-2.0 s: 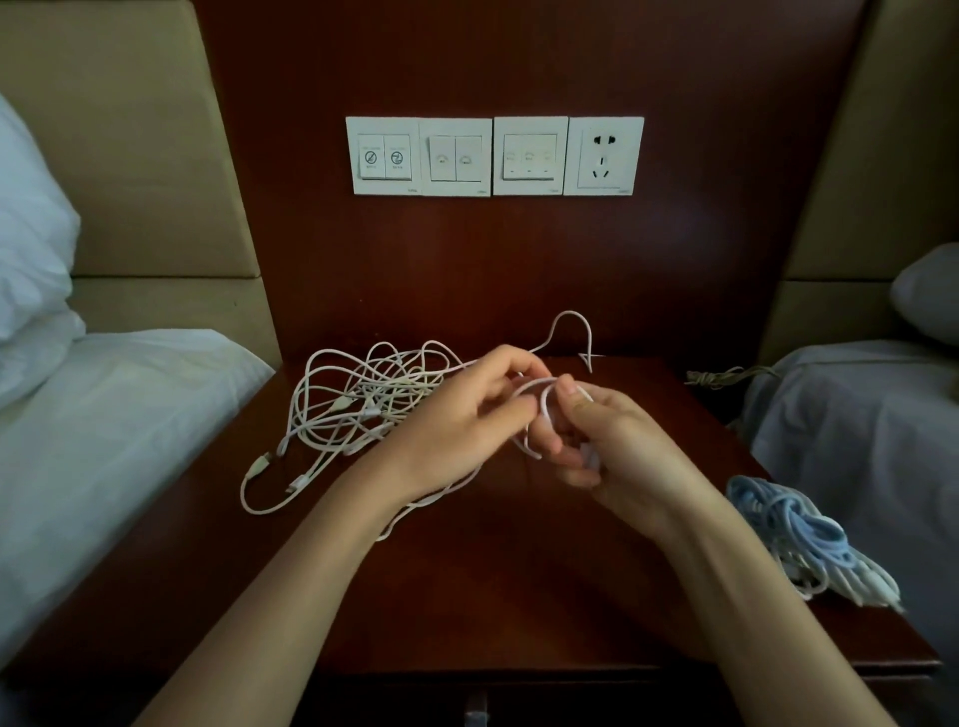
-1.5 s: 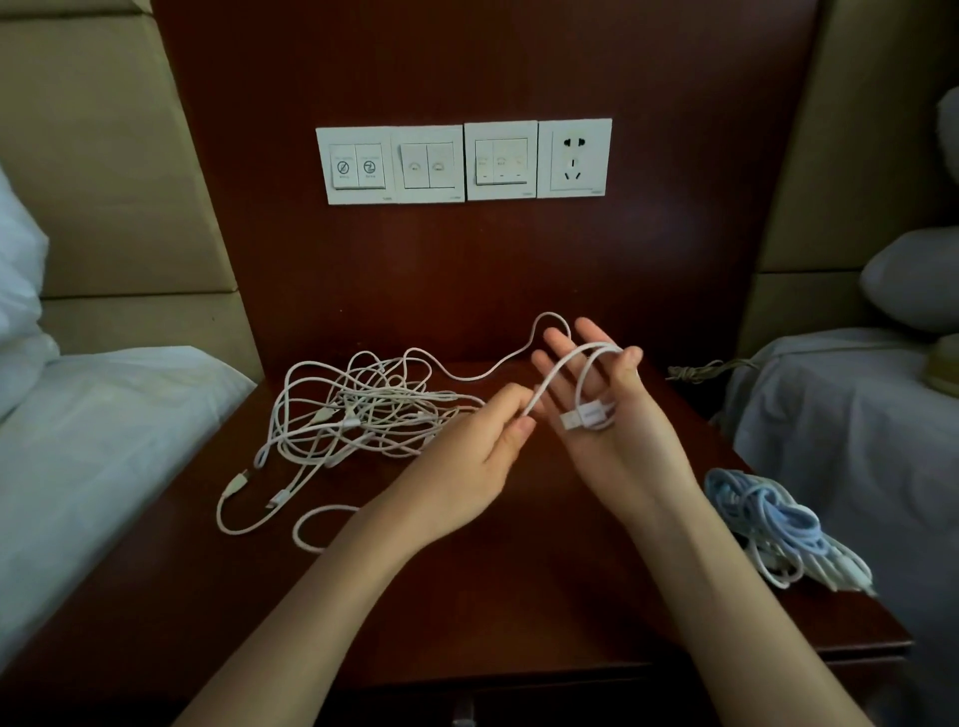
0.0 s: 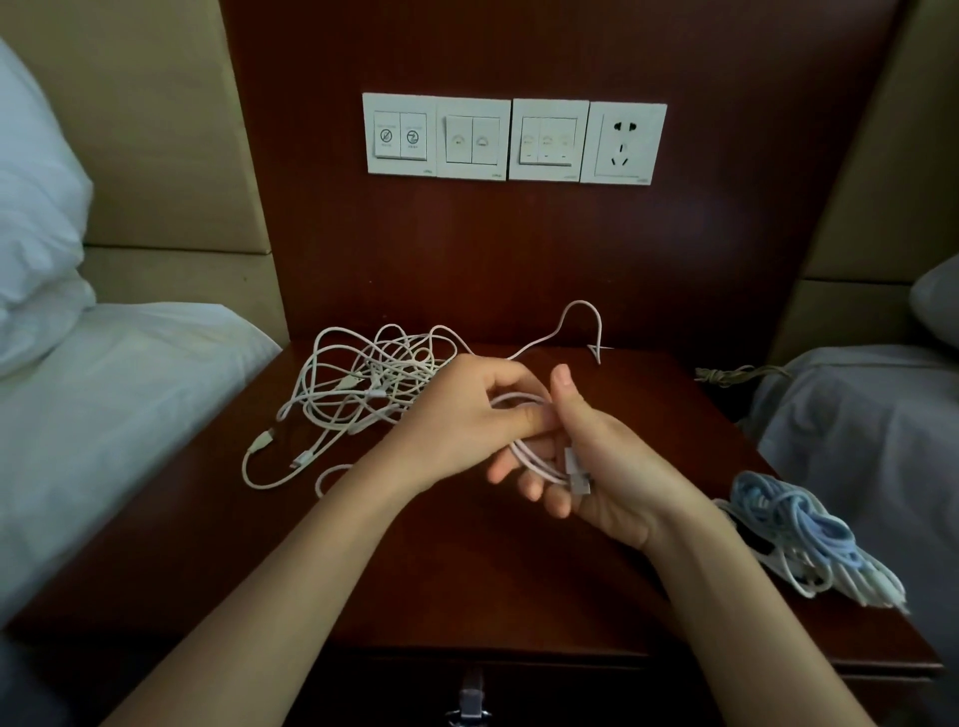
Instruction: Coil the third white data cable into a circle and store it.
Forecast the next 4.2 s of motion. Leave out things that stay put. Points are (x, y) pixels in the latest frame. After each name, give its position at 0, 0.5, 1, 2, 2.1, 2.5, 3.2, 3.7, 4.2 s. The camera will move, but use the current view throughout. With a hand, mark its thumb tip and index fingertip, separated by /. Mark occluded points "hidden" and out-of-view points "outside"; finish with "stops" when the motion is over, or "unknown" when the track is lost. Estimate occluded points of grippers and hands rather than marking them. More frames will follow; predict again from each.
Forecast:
white USB data cable: (539, 439) (573, 406) (620, 385) (598, 435) (582, 445) (567, 440) (559, 430) (614, 390) (626, 403)
left hand: (558, 407)/(556, 413) (522, 372)/(536, 388) (567, 425)/(570, 428) (606, 461)/(590, 443) (602, 452)/(563, 422) (563, 414)/(537, 412) (527, 377)/(544, 395) (530, 401)/(547, 394) (534, 427)/(596, 408)
right hand: (548, 369)/(478, 428) (560, 367)/(514, 386) (651, 342)/(602, 320) (586, 355)/(550, 389) (568, 361)/(529, 398) (573, 346)/(503, 421) (548, 381)/(495, 422) (641, 353)/(581, 330) (666, 359)/(628, 336)

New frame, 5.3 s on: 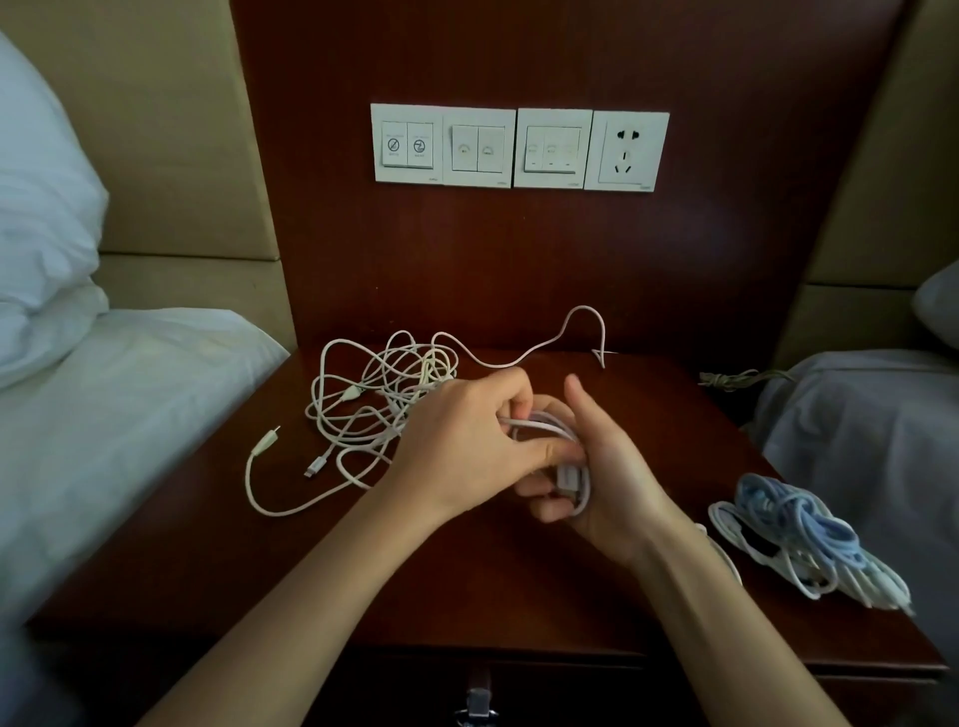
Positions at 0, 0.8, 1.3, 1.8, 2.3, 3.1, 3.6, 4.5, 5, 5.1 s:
white USB data cable: (559, 457) (574, 427) (565, 405) (577, 415) (613, 403) (634, 394) (659, 411) (595, 470) (582, 456) (586, 457)
tangle of white cables: (378, 397) (397, 408) (403, 403) (384, 399) stops
left hand: (590, 449)/(518, 428) (421, 371)/(433, 365) (421, 257)/(401, 263) (524, 364)/(536, 282) (552, 364)/(551, 350) (564, 408)/(582, 399) (594, 504)/(584, 493) (632, 482)/(561, 428) (589, 432)/(574, 429) (589, 431)/(570, 440)
right hand: (555, 375)/(506, 427) (577, 368)/(524, 388) (579, 354)/(536, 350) (589, 360)/(532, 371) (634, 343)/(574, 373) (673, 350)/(613, 340) (698, 359)/(653, 352) (571, 377)/(546, 423) (568, 375)/(520, 440) (570, 377)/(525, 441)

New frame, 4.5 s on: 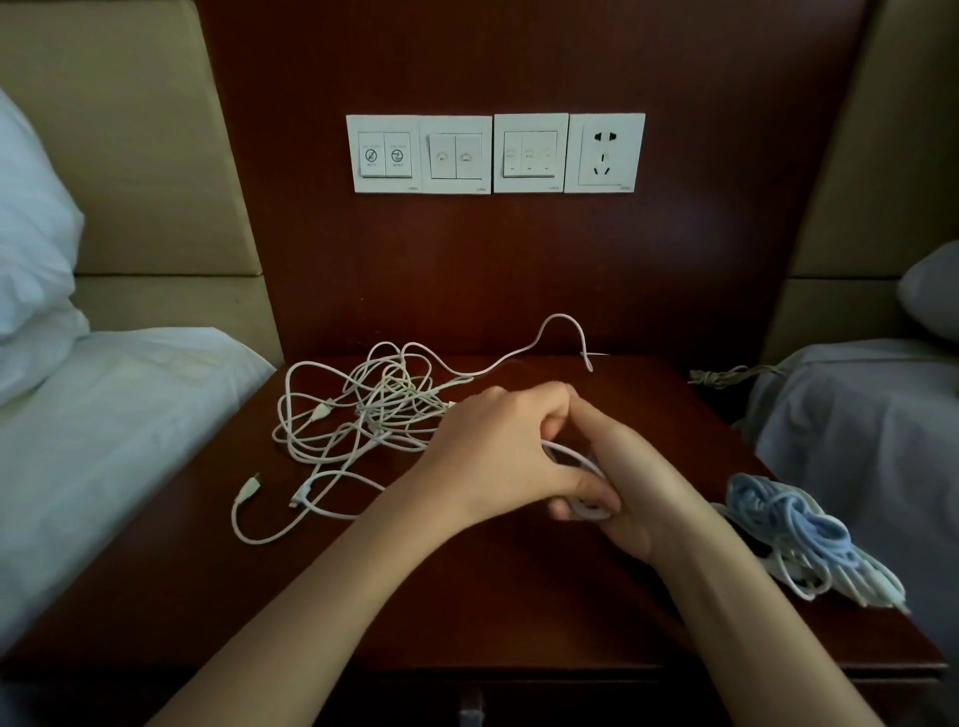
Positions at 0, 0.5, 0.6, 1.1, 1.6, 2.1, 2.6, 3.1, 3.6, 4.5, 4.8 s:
white USB data cable: (581, 477) (568, 464) (572, 464) (573, 471) (565, 426) (539, 421) (538, 443) (556, 443) (544, 442) (557, 394) (546, 399)
left hand: (619, 488)/(545, 436) (573, 438)/(559, 436) (574, 438)/(555, 448) (567, 392)/(524, 438) (539, 355)/(504, 420) (521, 380)/(531, 419) (531, 408)/(537, 447) (540, 378)/(534, 410) (524, 394)/(520, 408) (541, 379)/(540, 424) (528, 396)/(547, 422)
right hand: (554, 383)/(530, 431) (551, 381)/(505, 450) (553, 383)/(510, 450) (549, 391)/(510, 445) (558, 410)/(543, 427) (568, 393)/(538, 400) (560, 392)/(542, 424) (580, 391)/(568, 429) (555, 395)/(565, 433) (544, 396)/(564, 387) (537, 416)/(553, 413)

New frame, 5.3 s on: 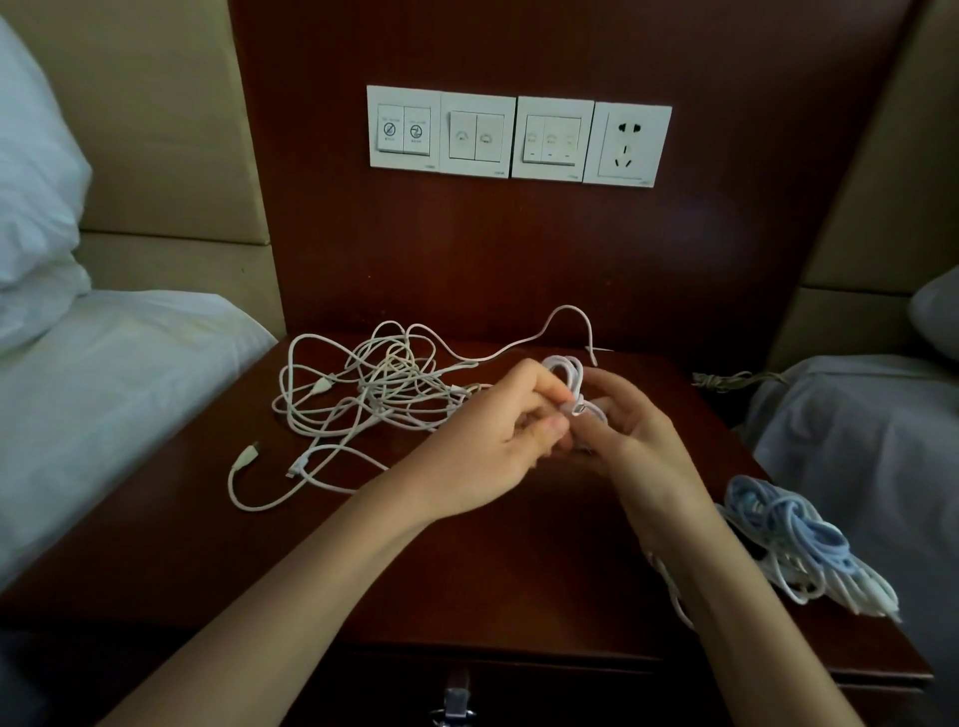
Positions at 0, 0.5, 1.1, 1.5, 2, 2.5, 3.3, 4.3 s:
white USB data cable: (571, 396) (553, 400) (544, 402) (530, 408) (543, 438) (539, 439) (548, 442) (537, 416)
left hand: (566, 417)/(577, 407) (564, 392)/(551, 406) (543, 407)/(516, 405) (534, 390)/(536, 383) (550, 406)/(556, 403) (546, 406)/(557, 400) (550, 414)/(539, 404) (524, 390)/(537, 385)
right hand: (557, 407)/(558, 379) (550, 395)/(535, 386) (540, 404)/(526, 385) (522, 411)/(508, 392) (552, 394)/(524, 392) (540, 410)/(527, 395) (546, 418)/(516, 420) (569, 396)/(557, 400)

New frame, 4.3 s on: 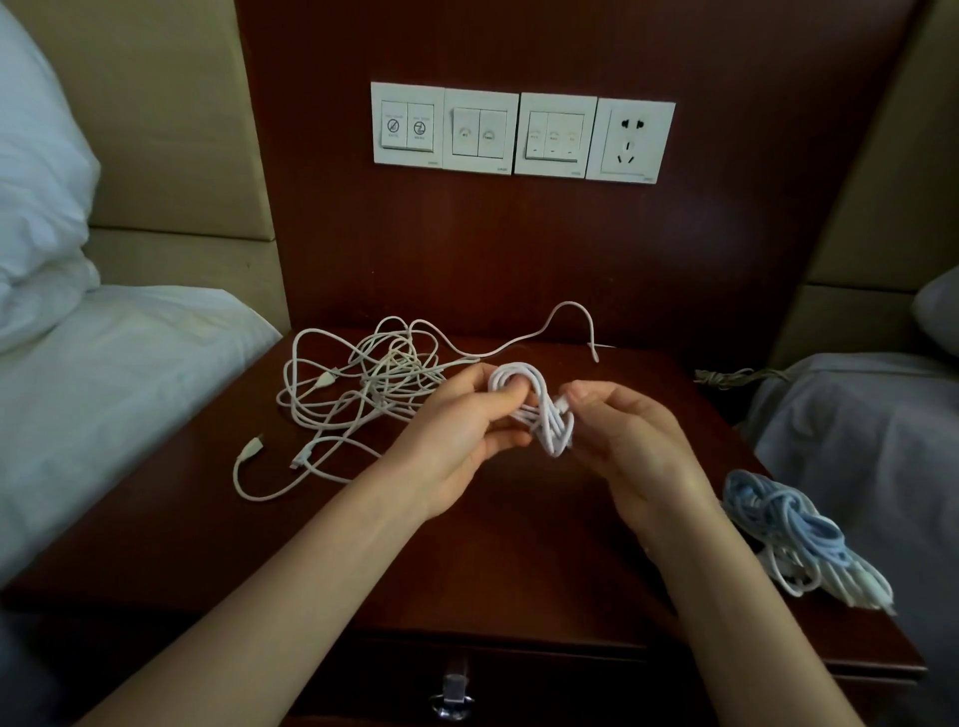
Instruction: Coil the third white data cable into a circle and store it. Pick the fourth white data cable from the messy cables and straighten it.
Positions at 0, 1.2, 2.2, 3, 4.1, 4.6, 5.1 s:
white USB data cable: (536, 409) (538, 405) (696, 461) (712, 523) hidden (709, 522) (709, 522)
pinkish-white data cable: hidden hidden (499, 389) (499, 389) (493, 386) (511, 290) (514, 291)
tangle of white cables: (367, 384) (367, 384) (367, 384) (367, 384) (367, 384) (367, 384) (401, 363)
left hand: (524, 384)/(537, 379) (526, 409)/(549, 380) (676, 412)/(687, 404) (708, 431)/(712, 470) (470, 404)/(493, 394) (470, 368)/(476, 365) (472, 240)/(460, 281)
right hand: (569, 390)/(556, 394) (554, 389)/(528, 404) (789, 425)/(779, 379) (733, 482)/(733, 440) (510, 394)/(516, 401) (578, 289)/(563, 308) (537, 334)/(568, 382)

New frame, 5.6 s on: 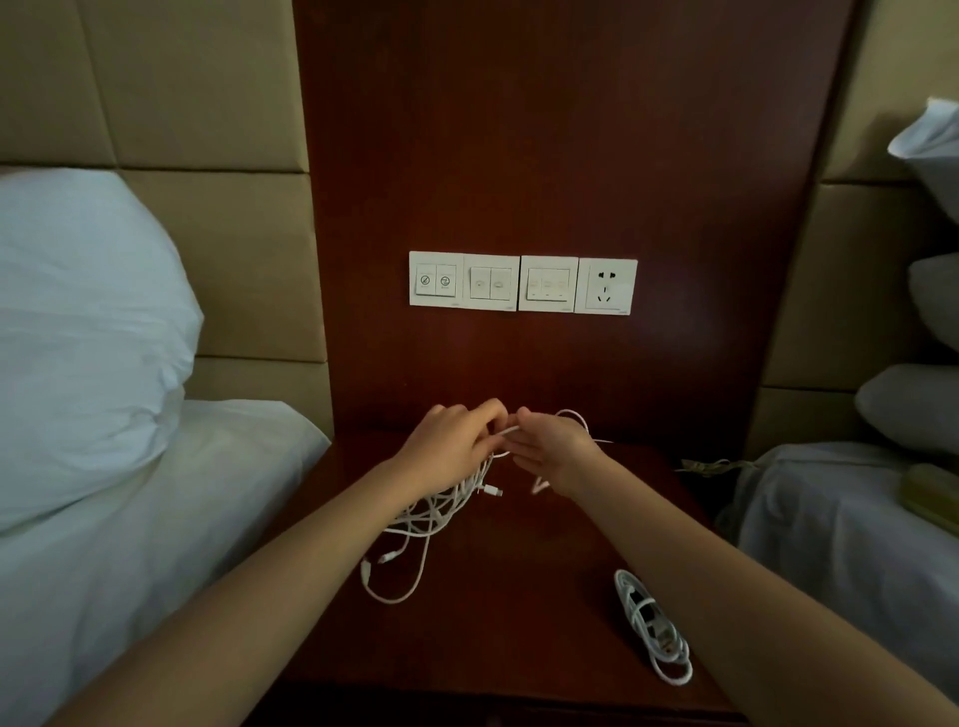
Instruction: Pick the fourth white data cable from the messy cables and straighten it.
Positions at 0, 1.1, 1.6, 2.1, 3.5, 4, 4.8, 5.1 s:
pinkish-white data cable: (508, 433) (530, 387) (513, 352) (525, 367) (591, 377) (534, 342) (535, 375) (567, 363)
tangle of white cables: (435, 504) (455, 486) (462, 456) (482, 476) (447, 477) (466, 451) (474, 469) (480, 488)
left hand: (506, 434)/(506, 430) (535, 478)/(549, 469) (489, 348)/(506, 365) (522, 431)/(514, 406) (483, 373)/(484, 381) (508, 298)/(516, 300) (515, 383)/(526, 382) (516, 426)/(503, 436)
right hand: (513, 412)/(495, 428) (587, 335)/(567, 338) (509, 411)/(551, 388) (531, 378)/(515, 384) (616, 305)/(597, 309) (522, 345)/(528, 348) (553, 338)/(532, 335) (605, 288)/(587, 279)

